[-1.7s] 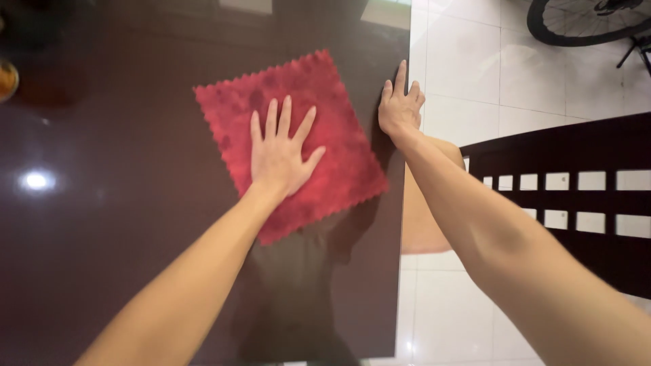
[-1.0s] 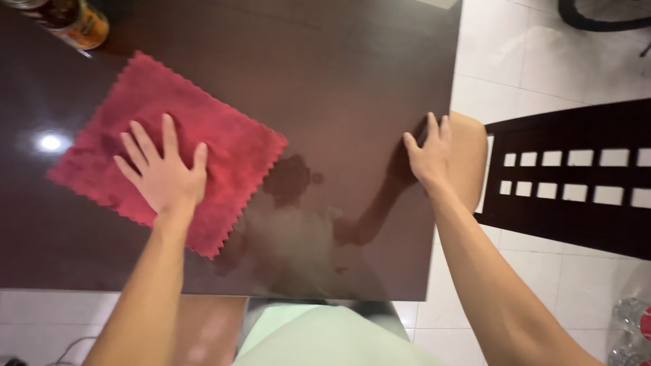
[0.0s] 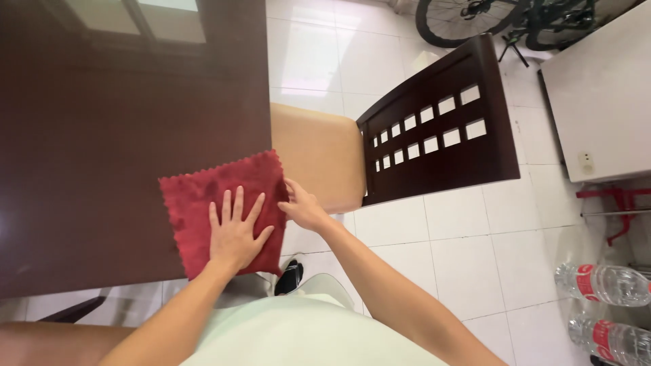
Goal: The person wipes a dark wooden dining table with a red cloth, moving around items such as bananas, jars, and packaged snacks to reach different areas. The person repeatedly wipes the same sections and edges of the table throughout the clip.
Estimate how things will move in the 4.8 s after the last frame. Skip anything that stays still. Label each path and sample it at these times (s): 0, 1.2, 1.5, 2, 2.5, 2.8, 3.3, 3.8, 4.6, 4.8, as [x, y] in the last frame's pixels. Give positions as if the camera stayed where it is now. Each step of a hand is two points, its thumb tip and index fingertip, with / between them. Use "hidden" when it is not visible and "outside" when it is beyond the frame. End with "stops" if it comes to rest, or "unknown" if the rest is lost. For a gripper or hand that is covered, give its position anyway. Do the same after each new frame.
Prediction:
red cloth with zigzag edges: [226, 213] [237, 88] [194, 168] [117, 229] outside outside [11, 239] [65, 250] outside outside
left hand: [271, 227]/[262, 195] [256, 91]/[256, 59] [217, 168]/[200, 134] [157, 220]/[110, 211] outside outside [52, 215]/outside [116, 228]/[58, 230] outside outside
right hand: [275, 204]/[280, 175] [254, 101]/[259, 86] [208, 187]/[206, 159] [152, 240]/[136, 207] outside outside outside outside outside outside

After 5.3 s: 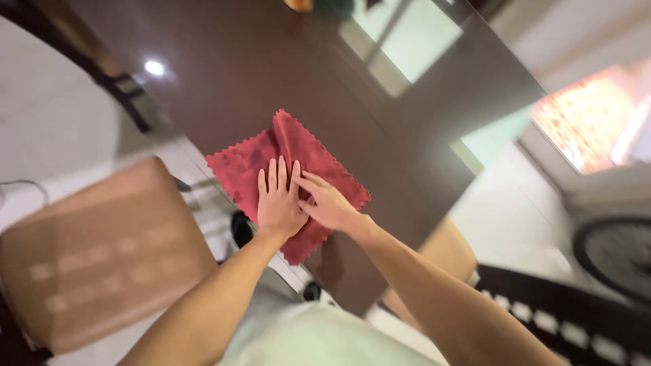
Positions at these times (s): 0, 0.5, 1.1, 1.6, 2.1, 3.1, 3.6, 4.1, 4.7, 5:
red cloth with zigzag edges: [288, 185] [331, 237] [198, 72] [159, 26] [274, 148] [283, 143] [214, 52] [335, 200] [374, 246] [389, 242]
left hand: [307, 201]/[296, 163] [343, 264]/[343, 222] [207, 87]/[187, 39] [177, 44]/outside [295, 160]/[283, 116] [302, 158]/[287, 113] [233, 66]/[213, 22] [349, 213]/[345, 173] [398, 251]/[389, 226] [411, 242]/[402, 222]
right hand: [299, 203]/[292, 177] [337, 273]/[329, 239] [204, 86]/[199, 70] [170, 36]/[167, 26] [289, 161]/[285, 145] [294, 155]/[290, 139] [228, 67]/[221, 52] [345, 226]/[342, 207] outside/[545, 347] [597, 357]/[575, 331]

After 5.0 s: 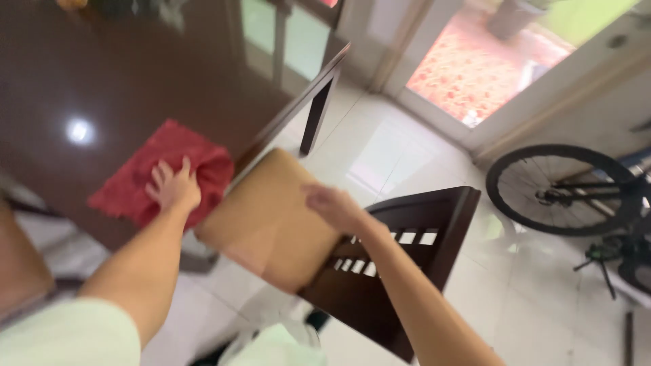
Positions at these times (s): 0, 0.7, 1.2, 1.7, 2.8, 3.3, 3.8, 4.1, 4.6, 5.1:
red cloth with zigzag edges: [166, 178] [442, 151] [519, 153] [506, 65] outside outside outside outside outside outside
left hand: [190, 174]/[183, 160] [412, 140]/[404, 138] [492, 119]/[485, 120] [482, 53]/[463, 60] outside outside outside outside outside outside
right hand: [304, 205]/[300, 193] [416, 161]/[410, 159] [557, 136]/[530, 115] [510, 43]/[498, 50] outside outside outside outside outside outside

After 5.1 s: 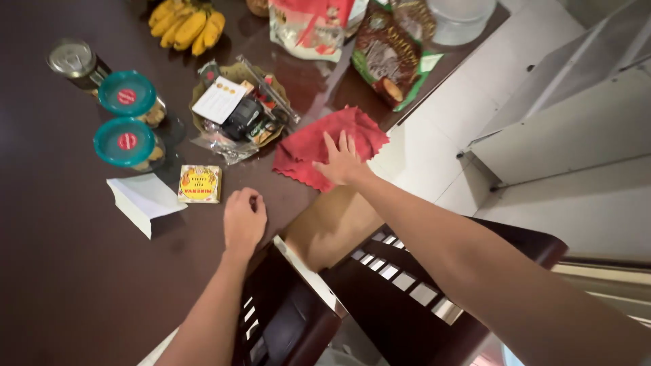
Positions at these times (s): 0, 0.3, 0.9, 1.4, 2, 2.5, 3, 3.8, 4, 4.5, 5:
red cloth with zigzag edges: [328, 147] [333, 127] [307, 160] [335, 125] [335, 126] [329, 133] [325, 143] [315, 148] [325, 145] [296, 167] [329, 144]
right hand: [314, 164]/[327, 132] [312, 139]/[326, 106] [286, 184]/[294, 151] [295, 141]/[311, 114] [297, 141]/[310, 117] [304, 155]/[307, 131] [301, 173]/[310, 143] [299, 178]/[303, 153] [293, 172]/[305, 147] [283, 204]/[274, 177] [301, 174]/[307, 151]

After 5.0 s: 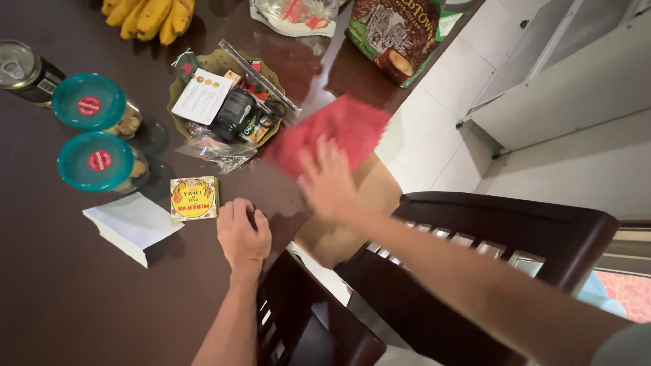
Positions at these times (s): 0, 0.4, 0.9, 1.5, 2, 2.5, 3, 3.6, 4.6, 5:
red cloth with zigzag edges: [328, 139] [304, 167] [330, 132] [342, 120] [339, 127] [314, 176] [412, 174] [615, 113] outside outside
left hand: [256, 211]/[248, 214] [256, 211]/[249, 214] [255, 210]/[249, 215] [255, 210]/[250, 216] [254, 212]/[252, 218] [252, 209]/[250, 215] [315, 207]/[310, 209] outside/[642, 121] outside outside
right hand: [300, 178]/[303, 150] [299, 206]/[284, 180] [307, 167]/[306, 143] [319, 149]/[316, 123] [330, 153]/[320, 133] [298, 220]/[288, 199] [420, 139]/[407, 158] [632, 95]/[602, 106] outside outside

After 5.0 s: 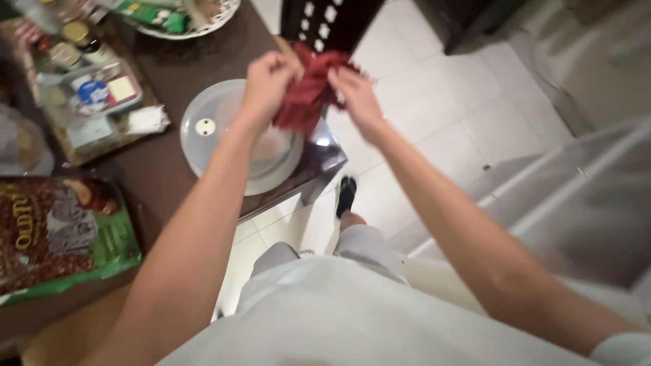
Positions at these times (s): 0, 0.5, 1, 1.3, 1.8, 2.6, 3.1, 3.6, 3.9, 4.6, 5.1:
red cloth with zigzag edges: [310, 89] [255, 19] [265, 34] [259, 40] [252, 26] [201, 69] [224, 51] [228, 55] [240, 33] [172, 182] [189, 204]
left hand: [296, 66]/[293, 72] outside [227, 45]/[229, 41] [224, 51]/[229, 48] [213, 46]/[220, 44] [230, 81]/[215, 76] [230, 79]/[216, 75] [231, 80]/[217, 72] [227, 62]/[206, 49] [180, 184]/[167, 173] [208, 206]/[191, 192]
right hand: [328, 73]/[328, 88] outside outside/[248, 21] [242, 18]/[247, 31] [249, 19]/[243, 18] [208, 81]/[182, 75] [234, 60]/[215, 54] [239, 62]/[220, 58] [244, 21]/[237, 26] [179, 132]/[153, 123] [188, 145]/[155, 140]

